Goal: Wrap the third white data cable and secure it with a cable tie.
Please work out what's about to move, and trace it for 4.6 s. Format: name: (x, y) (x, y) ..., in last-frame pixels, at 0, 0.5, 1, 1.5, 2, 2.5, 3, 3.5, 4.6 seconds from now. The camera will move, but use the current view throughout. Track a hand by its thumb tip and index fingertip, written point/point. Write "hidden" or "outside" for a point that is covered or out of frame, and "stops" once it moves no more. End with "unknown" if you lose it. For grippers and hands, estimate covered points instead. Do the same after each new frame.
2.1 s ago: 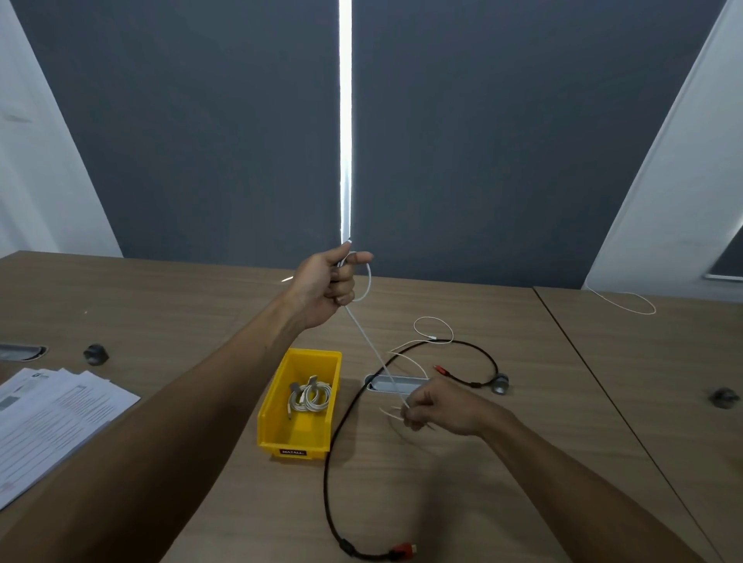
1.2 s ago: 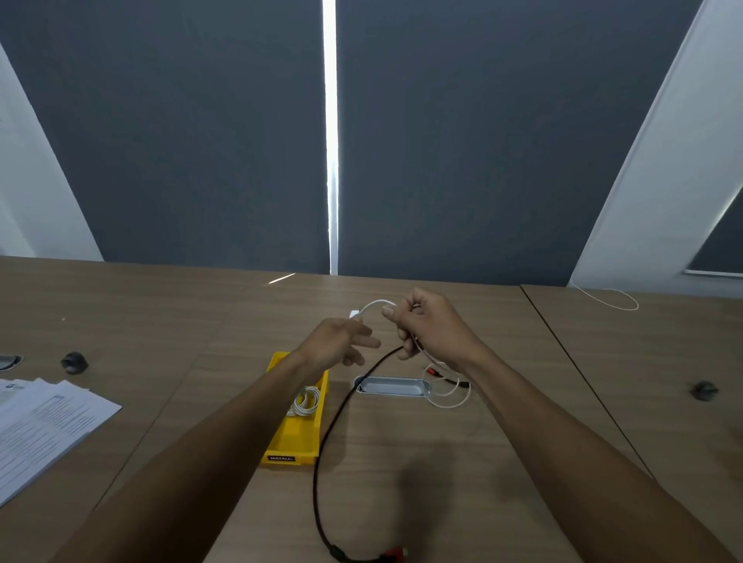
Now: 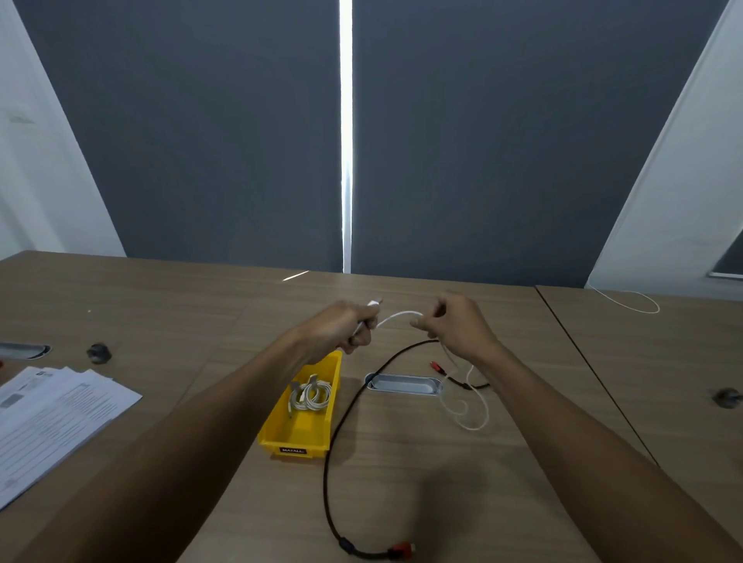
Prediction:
white data cable: (399, 313) (387, 311) (371, 312) (398, 306) (384, 292) (357, 268) (385, 285) (378, 300) (393, 294)
left hand: (376, 304)/(373, 328) (363, 296)/(383, 315) (345, 249)/(358, 257) (378, 298)/(379, 329) (369, 287)/(383, 301) (326, 232)/(341, 233) (381, 267)/(379, 290) (378, 287)/(383, 316) (382, 273)/(380, 291)
right hand: (410, 320)/(434, 324) (396, 327)/(400, 338) (420, 381)/(422, 388) (413, 314)/(429, 315) (402, 295)/(414, 312) (418, 344)/(412, 359) (422, 290)/(431, 300) (402, 278)/(409, 299) (418, 295)/(435, 306)

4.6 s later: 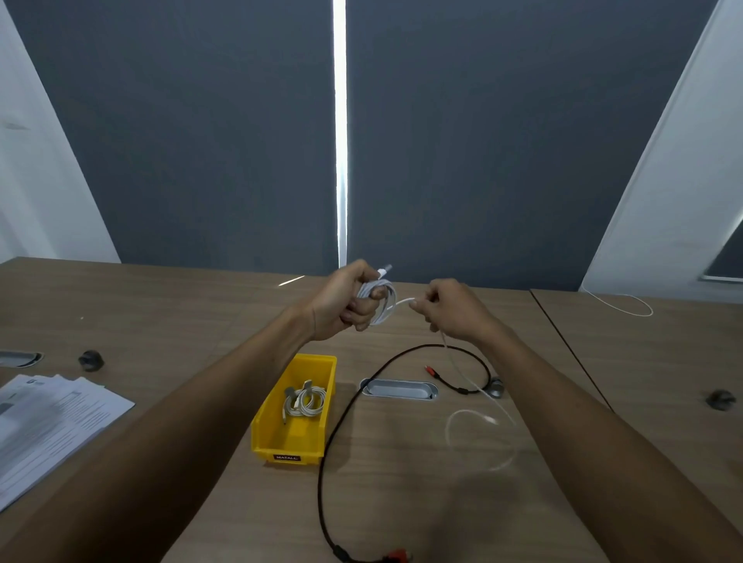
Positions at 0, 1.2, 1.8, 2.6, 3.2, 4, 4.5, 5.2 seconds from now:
white data cable: (385, 300) (361, 285) (334, 259) (368, 316) (340, 296) (386, 332) (345, 292) (392, 316)
left hand: (375, 278)/(372, 297) (353, 257)/(363, 262) (330, 237)/(334, 243) (375, 305)/(382, 333) (329, 268)/(345, 273) (392, 336)/(389, 355) (360, 278)/(366, 304) (380, 301)/(383, 310)
right hand: (410, 300)/(428, 311) (413, 348)/(412, 359) (411, 389)/(413, 391) (416, 295)/(418, 309) (397, 348)/(391, 359) (416, 322)/(442, 331) (406, 303)/(405, 319) (412, 343)/(440, 355)

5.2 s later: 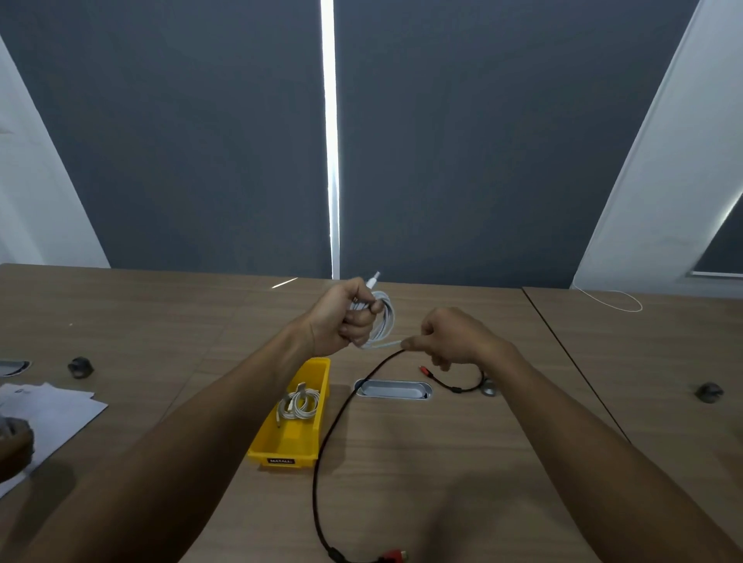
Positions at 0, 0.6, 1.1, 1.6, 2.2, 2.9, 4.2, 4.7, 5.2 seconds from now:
white data cable: (382, 317) (374, 319) (365, 297) (383, 316) (383, 314) (379, 297) (396, 329) (426, 370) (557, 477)
left hand: (370, 302)/(373, 311) (384, 323)/(382, 335) (379, 284)/(387, 311) (365, 302)/(358, 313) (374, 293)/(365, 304) (372, 283)/(384, 292) (389, 311)/(405, 298) (416, 354)/(425, 357) (546, 454)/(557, 451)
right hand: (403, 343)/(431, 355) (402, 314)/(406, 314) (394, 301)/(397, 304) (402, 295)/(401, 313) (389, 306)/(389, 319) (391, 286)/(393, 302) (404, 319)/(394, 296) (441, 353)/(435, 344) (578, 460)/(567, 449)

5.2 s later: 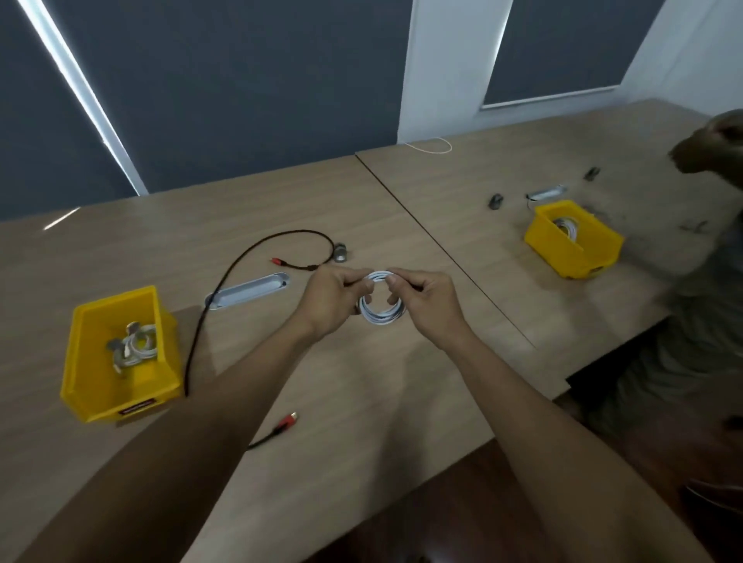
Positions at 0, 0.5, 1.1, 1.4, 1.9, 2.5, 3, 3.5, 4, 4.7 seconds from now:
white data cable: (381, 298) (481, 317) (482, 334) (476, 338) (464, 310) (435, 278) (412, 278) (401, 275) (391, 265) (401, 265)
grey cable tie: hidden (511, 346) (494, 353) (489, 352) (464, 292) (445, 244) (414, 234) (399, 233) stops
left hand: (369, 284)/(378, 278) (468, 309)/(475, 301) (469, 325)/(476, 319) (463, 328)/(473, 324) (452, 301)/(461, 293) (426, 265)/(434, 260) (408, 264)/(402, 253) (394, 257)/(401, 251) (383, 248)/(390, 242) (393, 251)/(398, 245)
right hand: (392, 278)/(385, 273) (495, 292)/(484, 288) (486, 354)/(494, 352) (484, 353)/(493, 354) (468, 311)/(483, 306) (439, 271)/(445, 244) (407, 247)/(411, 249) (402, 247)/(396, 253) (408, 263)/(409, 241) (399, 240)/(396, 240)

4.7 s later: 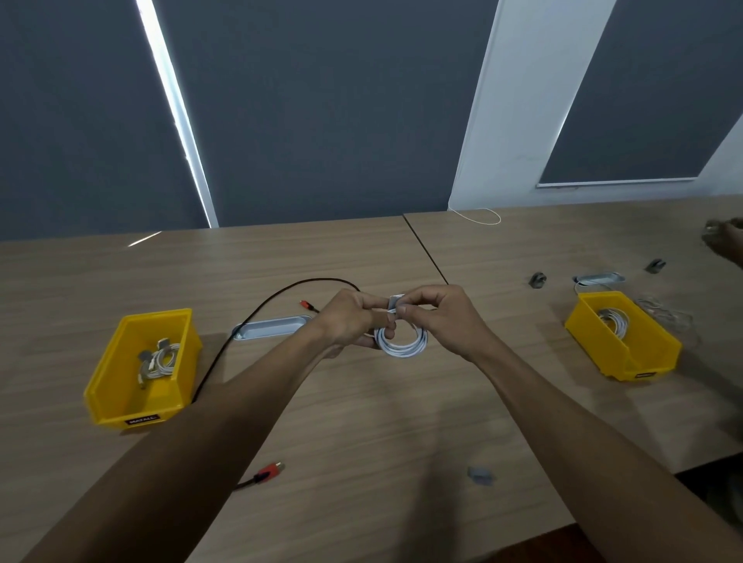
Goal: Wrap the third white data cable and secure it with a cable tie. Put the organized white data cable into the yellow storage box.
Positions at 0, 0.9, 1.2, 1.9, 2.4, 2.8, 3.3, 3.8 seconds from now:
white data cable: (401, 333) (406, 336) (409, 326) (318, 322) (151, 335) (99, 344) (112, 361) (116, 373)
grey cable tie: (396, 303) (405, 305) (408, 295) (335, 297) (185, 312) (136, 323) (143, 354) (141, 365)
left hand: (394, 319)/(401, 314) (397, 320)/(398, 325) (396, 314)/(404, 314) (312, 317)/(307, 315) (161, 334)/(151, 333) (113, 363)/(105, 352) (121, 382)/(129, 381) (129, 385)/(131, 381)
right hand: (402, 309)/(399, 308) (402, 306)/(406, 312) (405, 296)/(408, 303) (333, 298)/(337, 309) (191, 313)/(195, 322) (143, 324)/(147, 331) (156, 347)/(156, 353) (155, 356)/(155, 360)

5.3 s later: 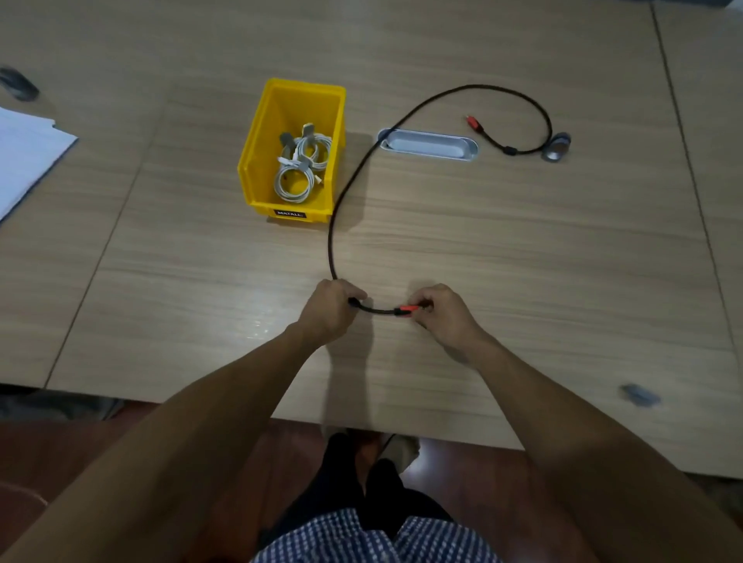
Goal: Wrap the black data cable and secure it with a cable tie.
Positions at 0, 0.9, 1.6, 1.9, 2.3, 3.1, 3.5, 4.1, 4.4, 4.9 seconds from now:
black cable with red plugs: (369, 154) (422, 99) (447, 110) (433, 132) (446, 10) (487, 102) (508, 17) outside outside outside
left hand: (349, 309)/(361, 299) (450, 150)/(458, 152) outside outside (432, 7)/(441, 65) outside outside/(491, 26) outside outside outside
right hand: (418, 316)/(411, 309) (494, 205)/(482, 187) (458, 178)/(447, 188) (486, 140)/(479, 154) outside/(510, 8) (548, 152)/(553, 157) (547, 41)/(566, 64) outside outside (551, 141)/(535, 152)

